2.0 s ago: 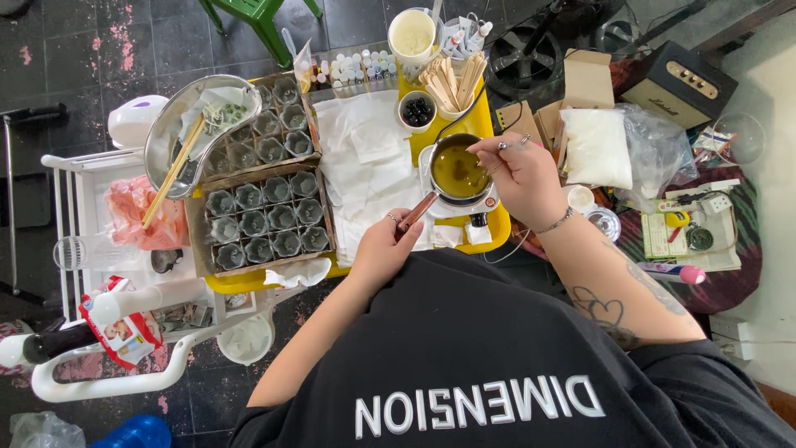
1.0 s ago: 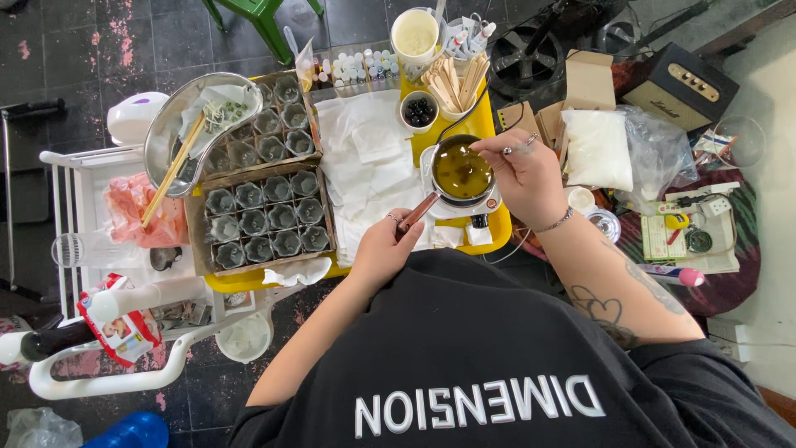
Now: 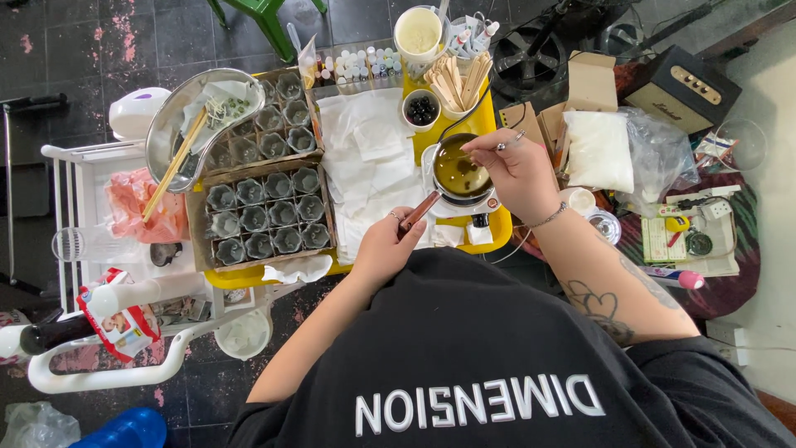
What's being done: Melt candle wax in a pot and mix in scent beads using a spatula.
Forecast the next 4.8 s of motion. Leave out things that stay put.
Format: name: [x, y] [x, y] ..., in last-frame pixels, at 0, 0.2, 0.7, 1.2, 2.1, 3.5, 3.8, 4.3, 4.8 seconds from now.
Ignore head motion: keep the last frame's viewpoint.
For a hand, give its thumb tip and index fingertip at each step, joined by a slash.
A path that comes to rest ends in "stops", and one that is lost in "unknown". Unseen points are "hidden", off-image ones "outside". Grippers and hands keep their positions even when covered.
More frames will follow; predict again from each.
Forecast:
right hand: [479, 152]/[471, 148] [482, 150]/[473, 146] [474, 159]/[466, 155] [481, 151]/[473, 146] [470, 158]/[463, 154] [475, 161]/[455, 142] [468, 163]/[461, 151] stops

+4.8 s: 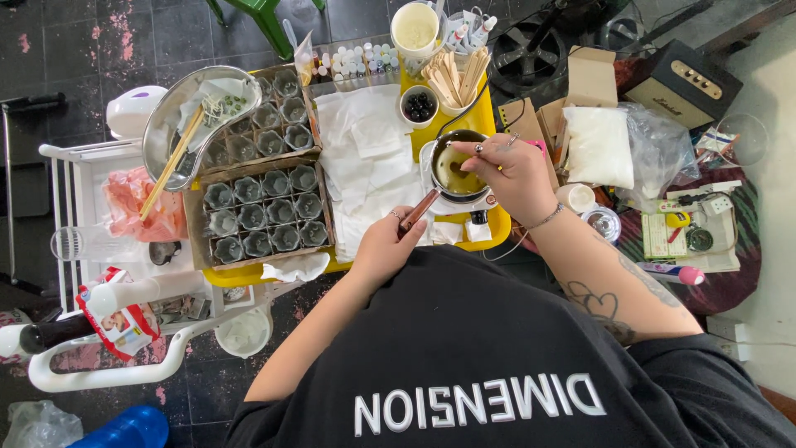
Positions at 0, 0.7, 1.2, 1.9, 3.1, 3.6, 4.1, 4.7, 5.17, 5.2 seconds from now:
right hand: [477, 163]/[458, 146] [477, 149]/[466, 120] [478, 150]/[474, 151] [479, 161]/[460, 144] [478, 155]/[469, 150] [470, 156]/[464, 152] [470, 158]/[462, 149] [475, 156]/[469, 155] stops

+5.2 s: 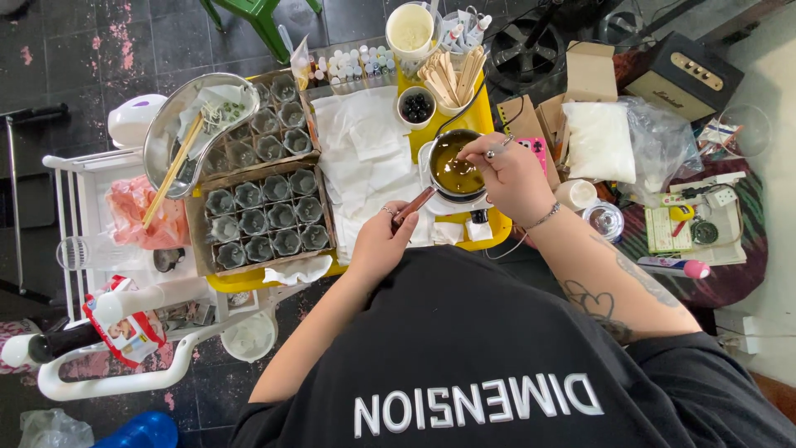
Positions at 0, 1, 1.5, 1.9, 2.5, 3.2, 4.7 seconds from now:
thin stirring spatula: [463, 163] [472, 167] [488, 151] [478, 167] [469, 165] [457, 164] [468, 146]
left hand: [416, 217]/[411, 211] [398, 190]/[395, 185] [397, 190]/[396, 186] [397, 192]/[395, 188] [396, 193]/[395, 188] [396, 193]/[395, 188] [403, 200]/[401, 197]
right hand: [473, 158]/[465, 156] [482, 163]/[473, 160] [510, 145]/[500, 145] [492, 161]/[482, 159] [474, 161]/[465, 159] [469, 157]/[459, 160] [474, 139]/[464, 136]

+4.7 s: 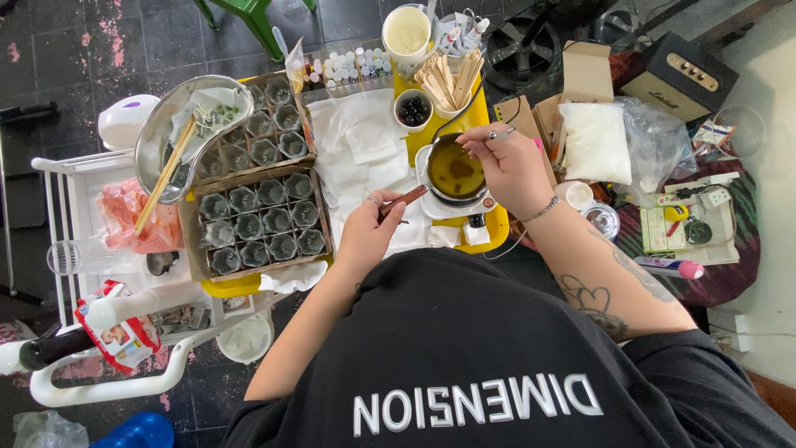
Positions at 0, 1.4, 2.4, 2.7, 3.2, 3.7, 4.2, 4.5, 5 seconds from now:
thin stirring spatula: [468, 152] [472, 179] [472, 171] [453, 167] [469, 172] [457, 174] [470, 169] [462, 166] [473, 168]
right hand: [474, 145]/[464, 142] [479, 174]/[470, 168] [477, 163]/[465, 156] [467, 164]/[454, 153] [466, 170]/[459, 162] [462, 174]/[454, 168] [474, 162]/[461, 160] [468, 162]/[456, 157] [474, 154]/[458, 160]

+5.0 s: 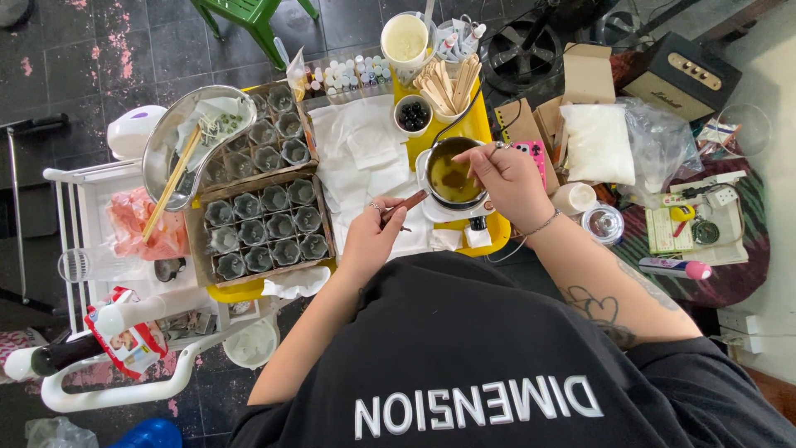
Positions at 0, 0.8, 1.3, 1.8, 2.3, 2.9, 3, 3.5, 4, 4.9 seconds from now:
thin stirring spatula: [471, 172] [468, 166] [487, 153] [492, 170] [470, 169] [481, 177] [480, 177] [485, 167] [464, 177] [484, 172]
right hand: [472, 158]/[457, 163] [475, 165]/[466, 155] [508, 155]/[497, 151] [512, 157]/[501, 152] [484, 166]/[475, 166] [491, 167]/[482, 166] [489, 169]/[478, 168] [496, 162]/[487, 156] [478, 171]/[467, 171] [493, 167]/[482, 165]

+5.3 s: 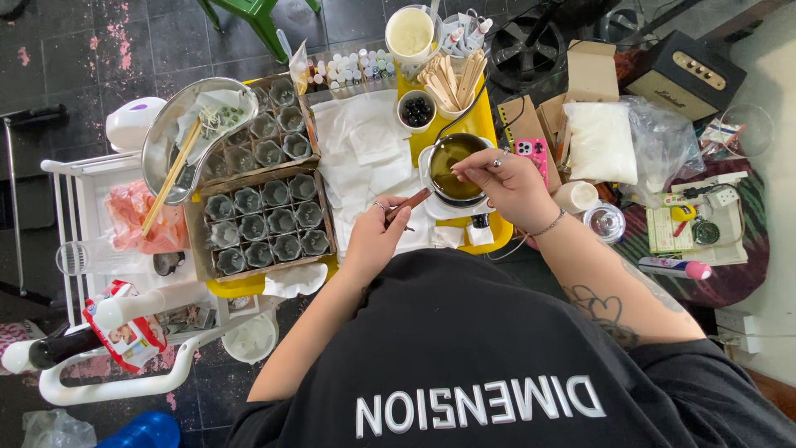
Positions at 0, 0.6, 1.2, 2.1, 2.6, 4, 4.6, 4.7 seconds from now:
thin stirring spatula: [461, 177] [485, 160] [462, 167] [474, 176] [462, 169] [466, 174] [450, 165] [456, 163]
right hand: [467, 170]/[457, 169] [490, 156]/[483, 145] [477, 167]/[464, 162] [476, 166]/[467, 158] [474, 170]/[458, 142] [471, 170]/[465, 157] [471, 168]/[453, 158] [479, 169]/[456, 153]

